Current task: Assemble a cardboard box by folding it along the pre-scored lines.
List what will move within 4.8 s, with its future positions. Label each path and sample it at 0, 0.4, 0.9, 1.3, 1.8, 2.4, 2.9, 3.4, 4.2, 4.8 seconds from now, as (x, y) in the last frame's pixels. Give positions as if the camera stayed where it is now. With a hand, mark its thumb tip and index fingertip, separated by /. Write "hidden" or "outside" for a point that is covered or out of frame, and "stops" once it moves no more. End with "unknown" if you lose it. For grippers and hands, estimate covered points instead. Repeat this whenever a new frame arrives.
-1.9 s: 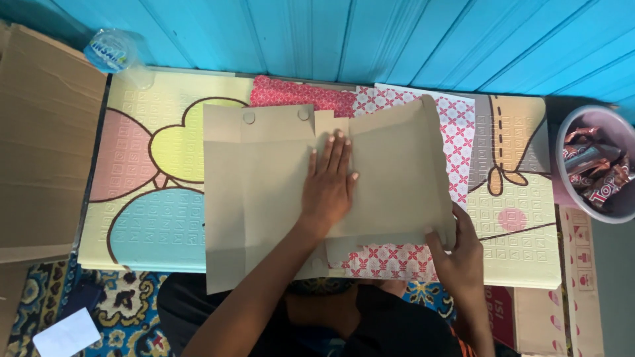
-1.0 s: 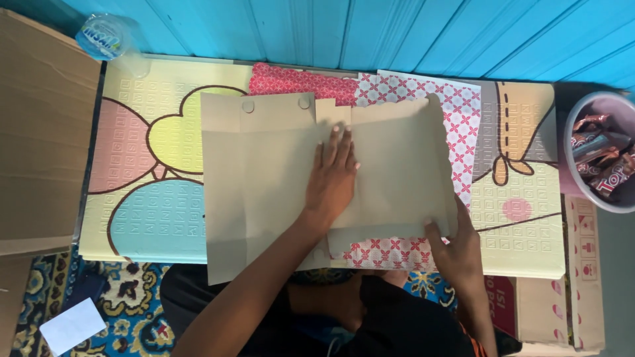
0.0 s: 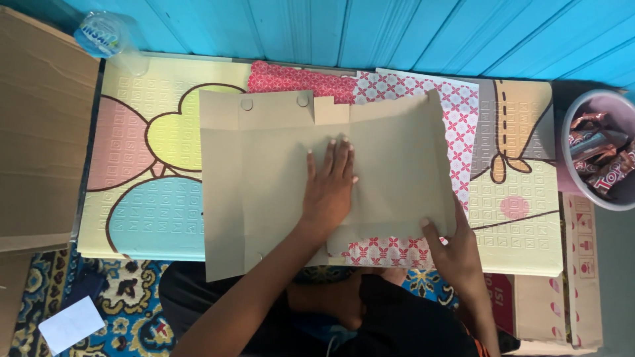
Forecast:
left hand: (353, 177)/(350, 148) (355, 176)/(351, 149) (356, 177)/(352, 158) (361, 191)/(354, 161) (359, 195)/(355, 160) (359, 195)/(357, 161) (356, 195)/(356, 170) (349, 202)/(352, 176) (349, 207)/(350, 186) (349, 212)/(350, 196)
right hand: (426, 220)/(444, 188) (417, 224)/(450, 186) (420, 219)/(447, 177) (422, 219)/(450, 178) (417, 220)/(450, 172) (417, 219)/(439, 186) (411, 219)/(424, 186) (412, 215)/(425, 188) (407, 219)/(412, 196) (405, 222)/(401, 202)

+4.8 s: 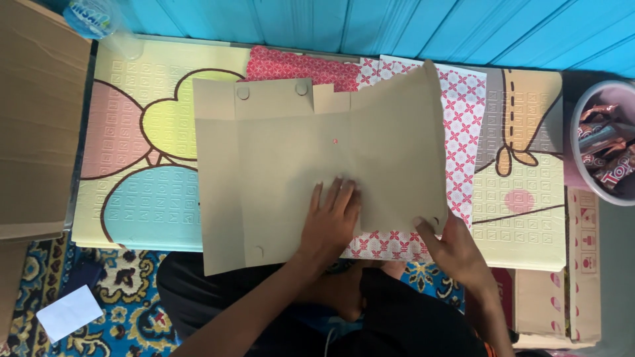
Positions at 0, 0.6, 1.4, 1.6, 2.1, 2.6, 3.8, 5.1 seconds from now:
flat cardboard box blank, brown inside and red patterned outside: (321, 170) (320, 169) (331, 174) (331, 175) (328, 175) (329, 173) (335, 180) (342, 197)
left hand: (357, 208)/(358, 191) (350, 207)/(357, 192) (387, 250)/(379, 203) (380, 243)/(387, 201) (382, 234)/(386, 196) (380, 225)/(387, 194) (373, 212)/(377, 182) (366, 197)/(368, 171)
right hand: (415, 219)/(411, 199) (406, 222)/(401, 213) (434, 195)/(450, 172) (439, 174)/(460, 142) (447, 142)/(452, 123) (448, 141)/(450, 125) (458, 145)/(454, 135) (471, 152)/(470, 144)

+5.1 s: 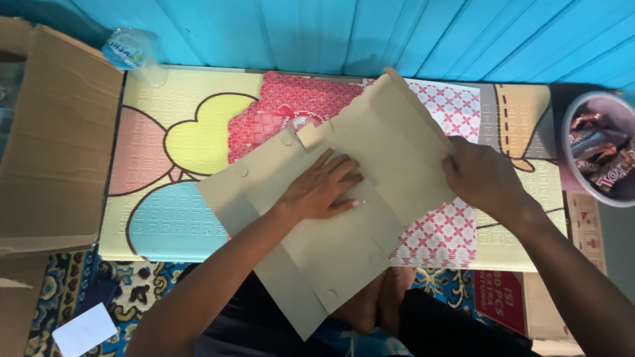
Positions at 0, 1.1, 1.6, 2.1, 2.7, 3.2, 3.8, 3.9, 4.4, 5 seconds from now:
left hand: (357, 203)/(358, 179) (355, 199)/(353, 174) (354, 192)/(351, 162) (354, 188)/(349, 156) (355, 187)/(349, 156) (353, 188)/(345, 153) (350, 187)/(347, 158) (351, 187)/(348, 159) (351, 194)/(353, 168) (357, 204)/(358, 176)
right hand: (449, 157)/(450, 150) (452, 166)/(452, 171) (443, 168)/(445, 169) (445, 166)/(450, 165) (454, 160)/(451, 152) (460, 159)/(460, 167) (461, 177)/(460, 184) (464, 164)/(468, 173) (451, 188)/(442, 171) (452, 181)/(447, 169)

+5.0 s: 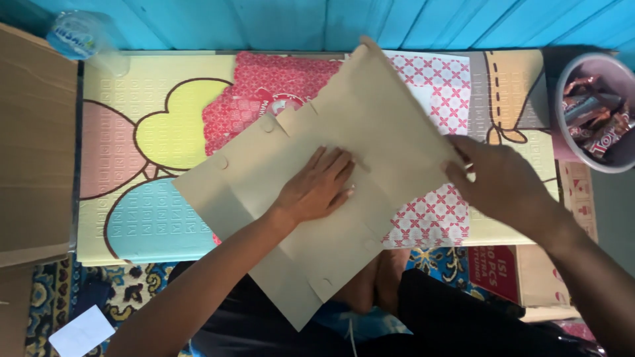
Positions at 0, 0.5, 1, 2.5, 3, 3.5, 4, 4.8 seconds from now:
flat cardboard box blank, brown inside and red patterned outside: (321, 188) (319, 189) (313, 188) (295, 176) (297, 172) (276, 176) (300, 179) (281, 175)
left hand: (351, 191)/(352, 162) (352, 194)/(352, 170) (348, 199)/(359, 181) (348, 204)/(357, 196) (359, 230)/(357, 189) (361, 244)/(360, 189) (310, 265)/(317, 237) (333, 257)/(316, 224)
right hand: (450, 163)/(444, 149) (451, 156)/(444, 144) (446, 150)/(436, 132) (416, 172)/(412, 142) (420, 145)/(421, 128) (368, 218)/(363, 158) (433, 177)/(410, 119) (362, 283)/(342, 231)

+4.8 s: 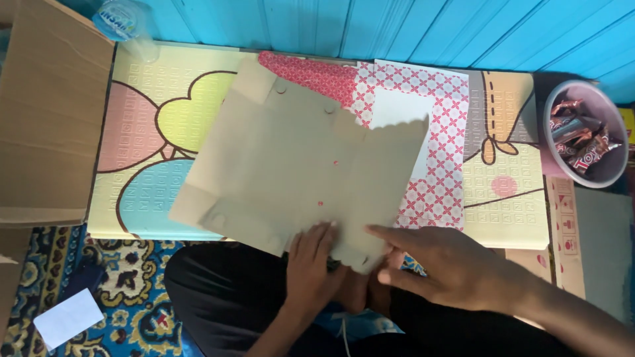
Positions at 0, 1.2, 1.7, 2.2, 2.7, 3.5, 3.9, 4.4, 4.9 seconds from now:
flat cardboard box blank, brown inside and red patterned outside: (308, 177) (307, 161) (306, 162) (303, 152) (304, 152) (295, 157) (297, 149) (308, 158) (312, 165)
left hand: (347, 259)/(334, 226) (270, 220)/(269, 214) (279, 216)/(270, 214) (280, 210)/(268, 210) (280, 211)/(263, 218) (280, 212)/(258, 219) (280, 210)/(261, 221) (281, 213)/(267, 217) (283, 220)/(275, 220)
right hand: (384, 279)/(366, 230) (377, 189)/(366, 179) (359, 192)/(372, 191) (358, 183)/(383, 193) (372, 186)/(380, 175) (320, 181)/(303, 153) (327, 160)/(350, 79) (360, 191)/(380, 190) (363, 192)/(369, 188)

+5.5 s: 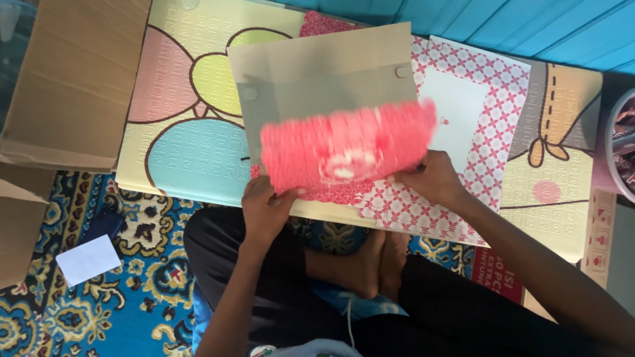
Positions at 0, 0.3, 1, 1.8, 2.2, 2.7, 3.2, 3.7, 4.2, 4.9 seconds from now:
flat cardboard box blank, brown inside and red patterned outside: (335, 127) (335, 125) (339, 149) (339, 163) (356, 173) (384, 186) (379, 183) (371, 197) (372, 187) (369, 183)
left hand: (300, 193)/(282, 196) (298, 191)/(286, 190) (295, 199)/(296, 199) (409, 251)/(401, 208) (447, 278)/(449, 229) (342, 255)/(348, 227) (381, 183)/(369, 143) (373, 186)/(358, 151) (374, 186)/(368, 141) (373, 178)/(371, 143)
right hand: (396, 181)/(402, 177) (395, 179)/(403, 178) (405, 179)/(402, 182) (437, 139)/(404, 142) (460, 203)/(465, 134) (497, 123)/(477, 97) (446, 121)/(447, 80) (419, 172)/(411, 156) (456, 137)/(434, 123) (461, 135)/(431, 119)

